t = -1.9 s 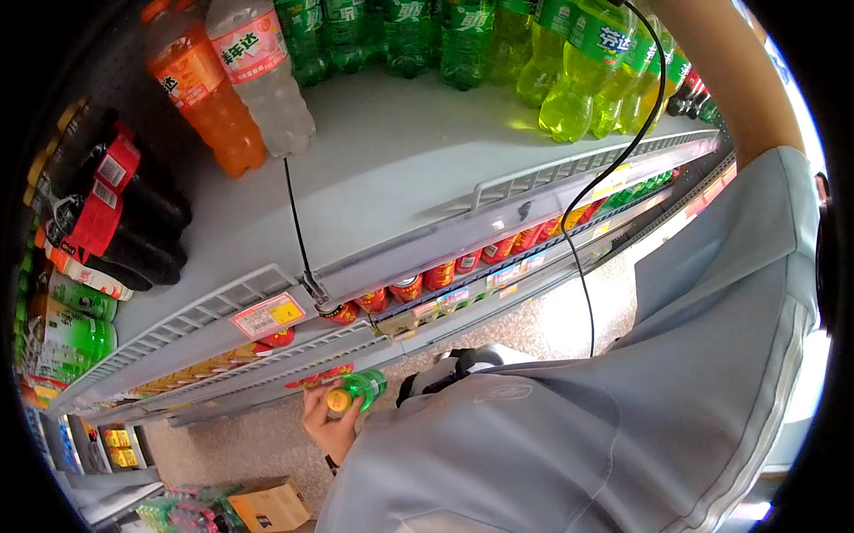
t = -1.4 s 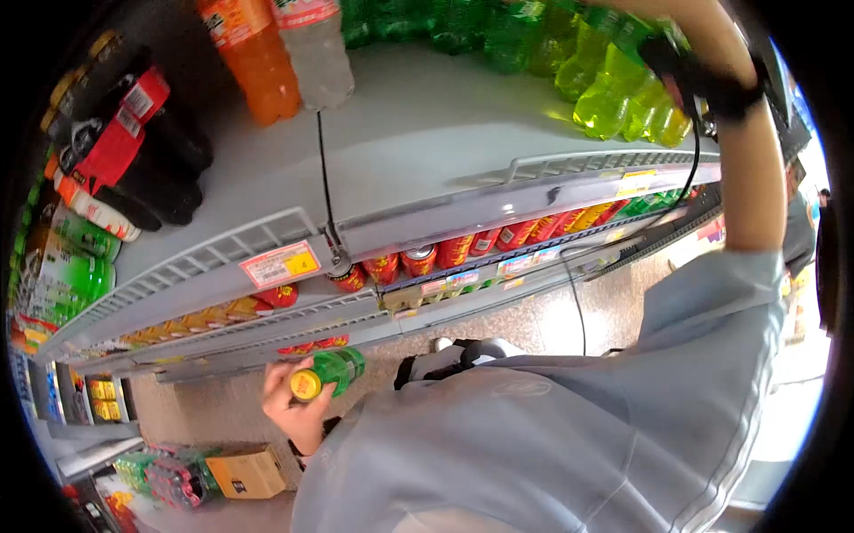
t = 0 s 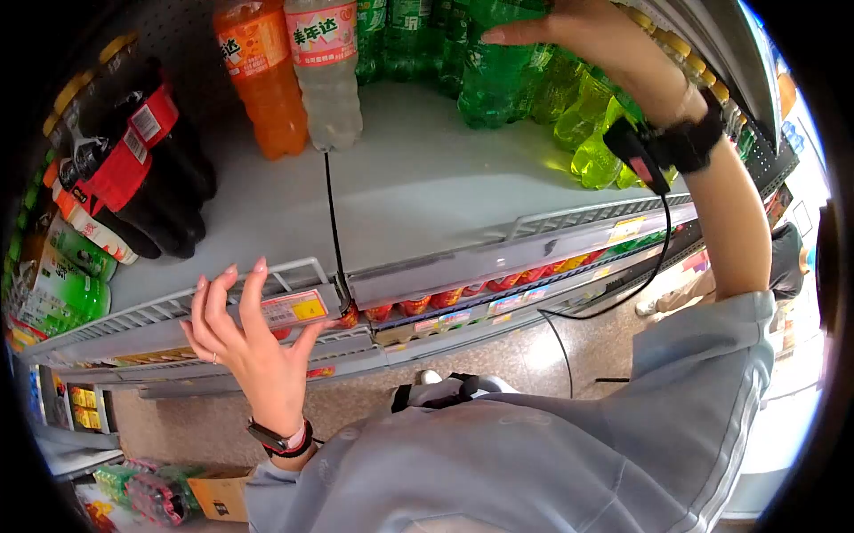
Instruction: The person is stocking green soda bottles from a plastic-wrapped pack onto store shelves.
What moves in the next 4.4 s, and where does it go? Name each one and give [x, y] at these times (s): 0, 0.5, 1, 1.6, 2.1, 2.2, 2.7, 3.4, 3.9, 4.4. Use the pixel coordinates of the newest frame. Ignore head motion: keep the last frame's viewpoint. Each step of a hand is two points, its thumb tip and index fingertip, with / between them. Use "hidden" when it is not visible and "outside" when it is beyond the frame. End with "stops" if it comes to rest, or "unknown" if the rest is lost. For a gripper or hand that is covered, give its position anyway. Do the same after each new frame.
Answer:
green Sprite bottle with yellow cap: [499, 64] [484, 62] stops
green Sprite bottle with yellow cap: hidden hidden hidden hidden hidden hidden hidden [664, 410] [664, 410] [695, 395]
right hand: [489, 19]/outside outside [499, 2]/outside unknown

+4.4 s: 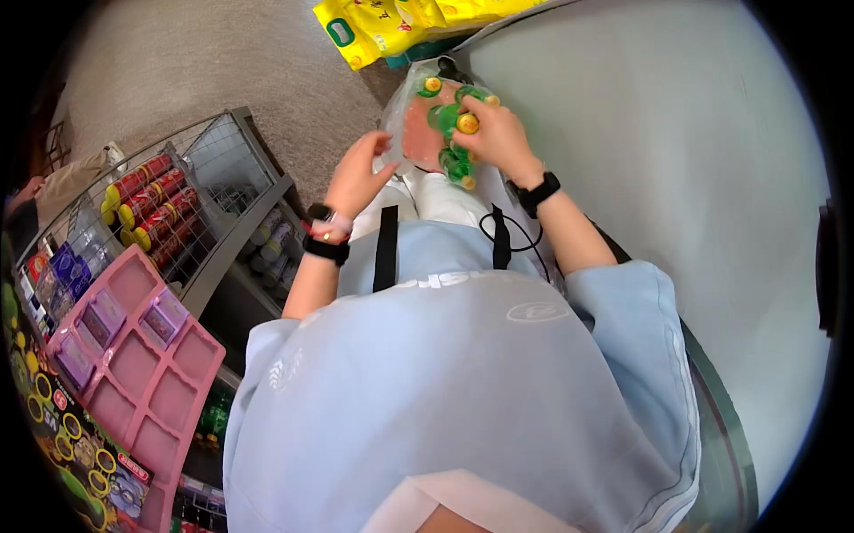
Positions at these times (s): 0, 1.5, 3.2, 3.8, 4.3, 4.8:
green Sprite bottle with yellow cap: [454, 121] [344, 260] [471, 463] [453, 482] hidden hidden
green Sprite bottle with yellow cap: [430, 87] [432, 96] outside outside hidden hidden
left hand: [394, 161]/[388, 137] [365, 261]/[332, 239] [467, 471]/[469, 470] [449, 489]/[447, 490] unknown
right hand: [454, 127]/[465, 108] [433, 98]/[442, 83] outside outside unknown

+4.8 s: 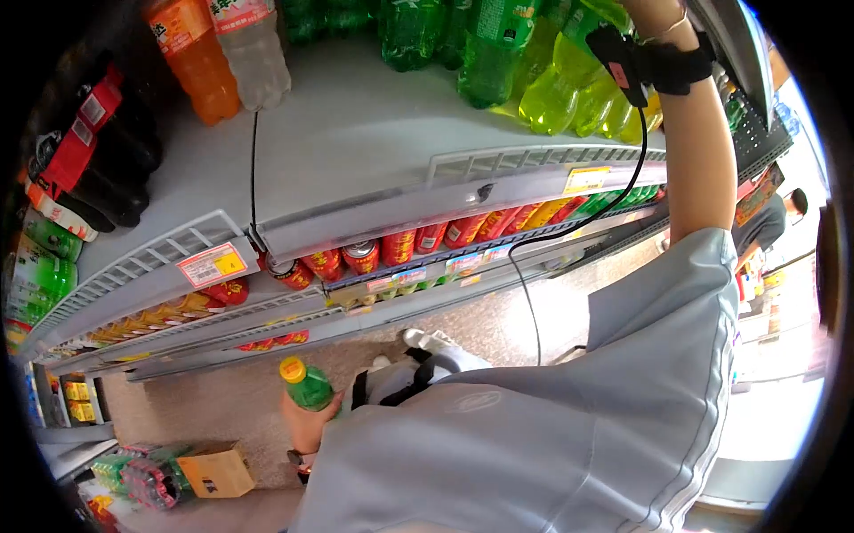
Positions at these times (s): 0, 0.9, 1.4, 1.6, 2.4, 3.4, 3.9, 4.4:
green Sprite bottle with yellow cap: hidden [297, 380] [292, 339] [336, 309] [376, 274] [446, 22] [442, 57] [439, 77]

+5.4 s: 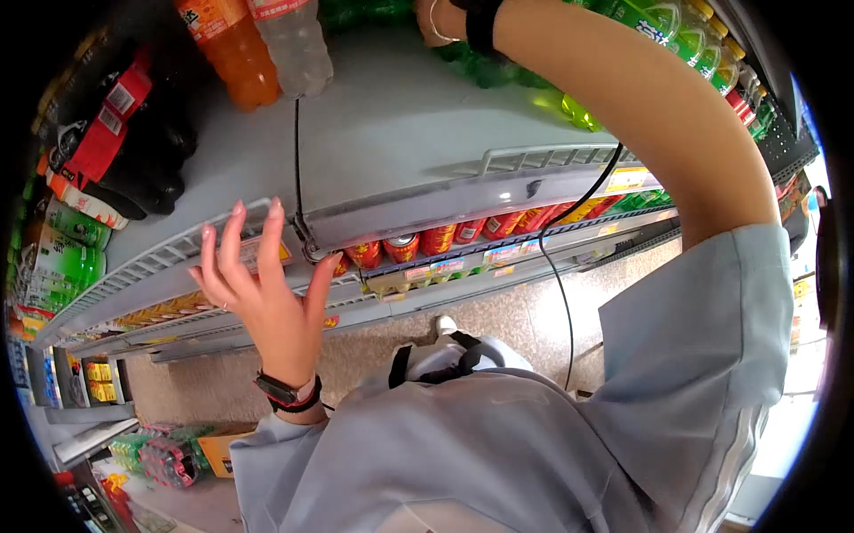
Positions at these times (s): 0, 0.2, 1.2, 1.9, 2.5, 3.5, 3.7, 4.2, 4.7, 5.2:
green Sprite bottle with yellow cap: hidden hidden [652, 386] [652, 386] [650, 392] [657, 373] [656, 372] [656, 371] [682, 368] [702, 361]
green Sprite bottle with yellow cap: hidden hidden [662, 388] [662, 388] [662, 388] [662, 388] [663, 386] [673, 379] [705, 387] [737, 403]

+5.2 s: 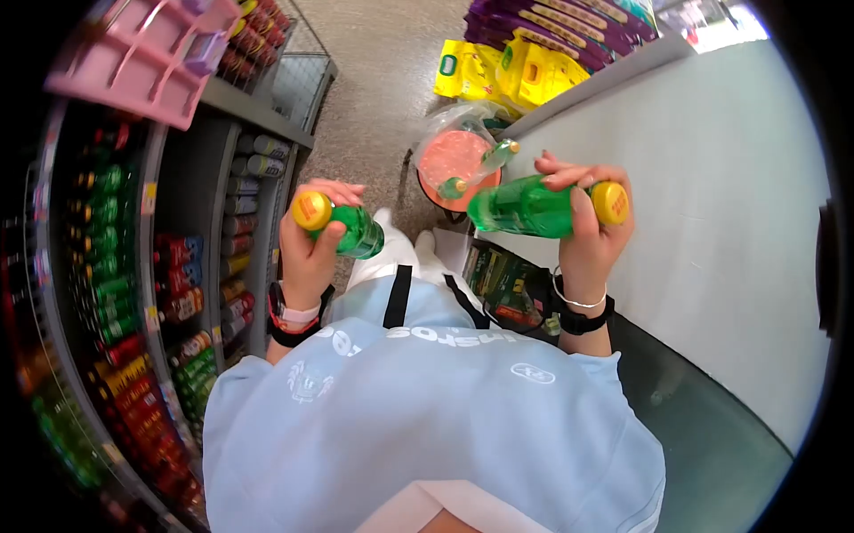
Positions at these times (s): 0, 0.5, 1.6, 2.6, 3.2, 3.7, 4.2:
green Sprite bottle with yellow cap: [344, 228] [281, 347] [212, 494] [224, 499] [202, 524] [119, 516] [104, 492]
green Sprite bottle with yellow cap: [540, 208] [220, 394] [159, 509] [99, 483] [91, 474] stops
left hand: [350, 220]/[345, 196] [275, 400]/[223, 378] [187, 514]/[188, 518] [196, 514]/[200, 514] outside unknown
right hand: [570, 186]/[577, 174] [154, 413]/[160, 393] [175, 526]/[149, 517] unknown

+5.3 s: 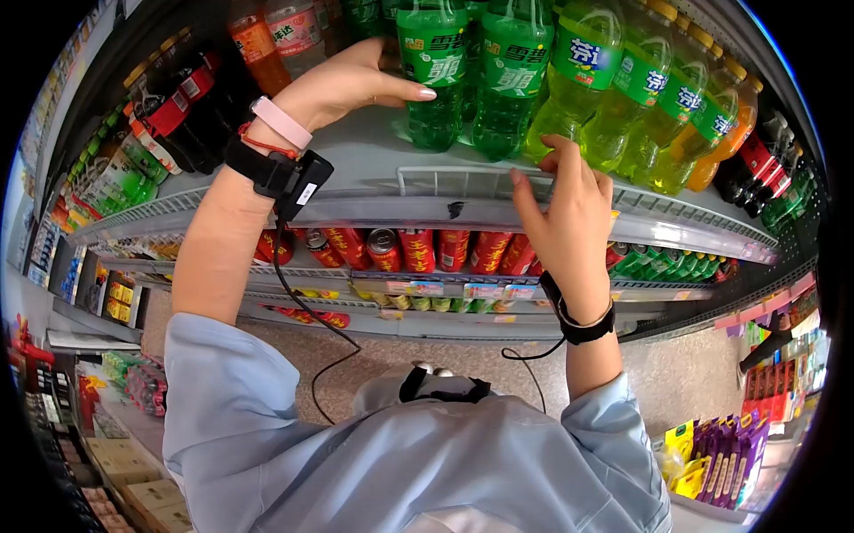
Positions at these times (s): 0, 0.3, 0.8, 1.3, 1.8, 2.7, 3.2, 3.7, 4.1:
green Sprite bottle with yellow cap: hidden hidden hidden hidden hidden [691, 486] [646, 482] [646, 483] [652, 480]
clear plastic pack wrap: hidden hidden hidden hidden hidden [702, 478] [668, 474] stops
left hand: [441, 95]/[432, 50] [425, 127]/[424, 92] [434, 135]/[451, 91] [429, 136]/[447, 97] [409, 115]/[422, 68] [691, 463]/[691, 463] [644, 478]/[643, 486] [642, 481]/[643, 489] [647, 478]/[650, 483]
right hand: [521, 172]/[548, 139] [513, 151]/[548, 141] [488, 122]/[539, 138] [489, 122]/[540, 138] [644, 334]/[664, 333] [689, 479]/[686, 480] [646, 483]/[632, 488] [644, 489]/[634, 490] [641, 491]/[635, 496]

